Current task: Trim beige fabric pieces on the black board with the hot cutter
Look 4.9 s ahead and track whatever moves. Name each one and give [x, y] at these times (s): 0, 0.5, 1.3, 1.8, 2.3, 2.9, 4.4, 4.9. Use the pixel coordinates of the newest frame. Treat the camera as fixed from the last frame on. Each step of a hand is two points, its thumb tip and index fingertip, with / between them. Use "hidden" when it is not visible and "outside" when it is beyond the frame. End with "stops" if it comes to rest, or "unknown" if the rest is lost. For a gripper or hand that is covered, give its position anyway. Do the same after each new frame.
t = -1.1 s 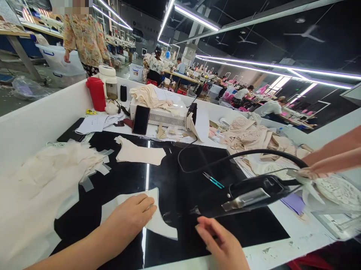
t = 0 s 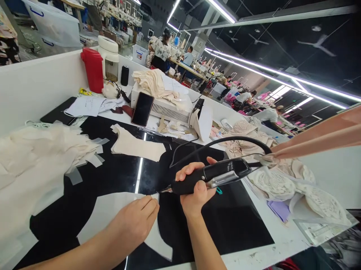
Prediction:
black hot cutter: [213, 176] [212, 175] [212, 177] [212, 178] [210, 179] [210, 179] [209, 177] [223, 181]
left hand: [148, 209]/[158, 206] [151, 210]/[159, 206] [145, 215]/[158, 206] [144, 216]/[157, 208] [145, 216]/[157, 208] [145, 215]/[158, 207] [140, 215]/[154, 207] [139, 216]/[153, 208]
right hand: [200, 177]/[207, 160] [201, 180]/[204, 160] [196, 183]/[200, 163] [196, 183]/[200, 164] [195, 186]/[199, 165] [192, 179]/[199, 165] [185, 183]/[193, 165] [200, 184]/[206, 166]

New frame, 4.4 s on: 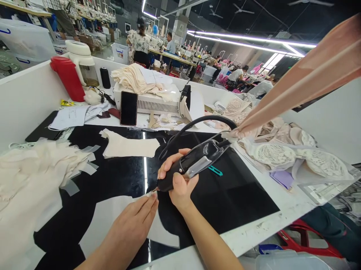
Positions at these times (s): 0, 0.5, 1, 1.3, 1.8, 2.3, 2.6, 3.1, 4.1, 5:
beige fabric piece: [123, 220] [122, 220] [119, 210] [119, 212] [119, 210] [118, 211] stops
black hot cutter: [193, 163] [204, 164] [233, 188] [238, 201] [237, 204] [237, 209] [238, 215] [243, 218] [228, 202] [220, 211]
left hand: [142, 212]/[156, 202] [142, 213]/[156, 203] [134, 210]/[148, 197] [159, 245]/[166, 231] [157, 240]/[162, 226] [156, 239]/[163, 227] [154, 238]/[163, 226] [148, 236]/[157, 226] [146, 234]/[157, 226] [146, 233]/[158, 226]
right hand: [172, 173]/[180, 154] [185, 171]/[191, 152] [213, 200]/[213, 174] [218, 222]/[213, 185] [203, 227]/[207, 187] [213, 234]/[210, 194] [209, 236]/[208, 198] [217, 246]/[214, 199] [204, 215]/[205, 183] [193, 230]/[196, 196]

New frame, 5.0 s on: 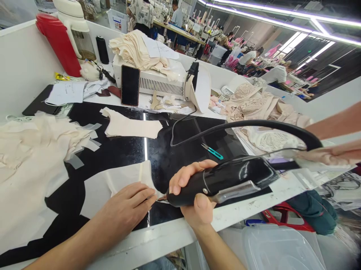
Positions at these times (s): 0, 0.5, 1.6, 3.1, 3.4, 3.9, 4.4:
beige fabric piece: [120, 186] [120, 186] [139, 187] [131, 196] [129, 198] stops
black hot cutter: [225, 181] [238, 186] [221, 140] [199, 139] [198, 143] [200, 149] [196, 150]
left hand: [148, 204]/[159, 198] [147, 204]/[158, 197] [140, 204]/[151, 198] [144, 182]/[160, 163] [143, 182]/[156, 165] [143, 183]/[159, 165] [142, 182]/[160, 166]
right hand: [196, 197]/[200, 169] [213, 203]/[214, 171] [204, 140]/[211, 131] [178, 147]/[188, 142] [176, 156]/[186, 148] [176, 164]/[186, 154] [174, 163]/[184, 156]

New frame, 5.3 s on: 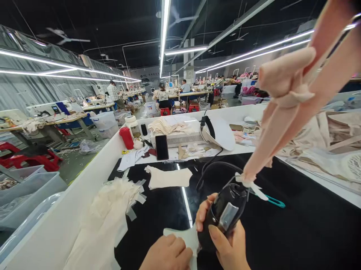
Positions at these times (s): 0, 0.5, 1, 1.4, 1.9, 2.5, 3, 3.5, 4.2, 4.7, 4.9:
beige fabric piece: [183, 244] [174, 249] [176, 252] [175, 257] [172, 256] [172, 256] [173, 257] [171, 257] [170, 255] [171, 255] [172, 252]
black hot cutter: [225, 214] [230, 213] [245, 221] [257, 227] [240, 205] [210, 183] [209, 184] [213, 188] [221, 195] [227, 197] [231, 197]
left hand: [192, 254]/[186, 260] [165, 237]/[180, 241] [181, 224]/[194, 226] [178, 229]/[191, 228] [175, 228]/[190, 228] [177, 230]/[191, 229] [178, 231]/[191, 228] [175, 230]/[191, 231] [170, 229]/[190, 235] stops
right hand: [209, 220]/[209, 201] [213, 221]/[215, 199] [226, 233]/[226, 206] [241, 243]/[235, 210] [224, 212]/[225, 193] [197, 185]/[204, 177] [197, 187]/[203, 177] [200, 193]/[206, 181] [206, 201]/[212, 186] [207, 201]/[214, 187] [211, 203]/[218, 189]

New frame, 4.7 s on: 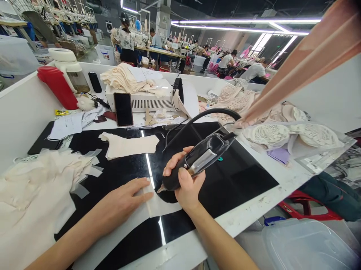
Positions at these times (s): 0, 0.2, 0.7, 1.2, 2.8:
black hot cutter: [197, 160] [202, 161] [200, 164] [205, 165] [215, 174]
left hand: [134, 196]/[153, 195] [134, 195]/[155, 195] [144, 203]/[159, 202] [141, 205]/[159, 207] [149, 215]/[166, 208]
right hand: [177, 167]/[184, 152] [182, 170]/[189, 153] [180, 174]/[187, 159] [184, 175]/[191, 159] [194, 185]/[198, 169]

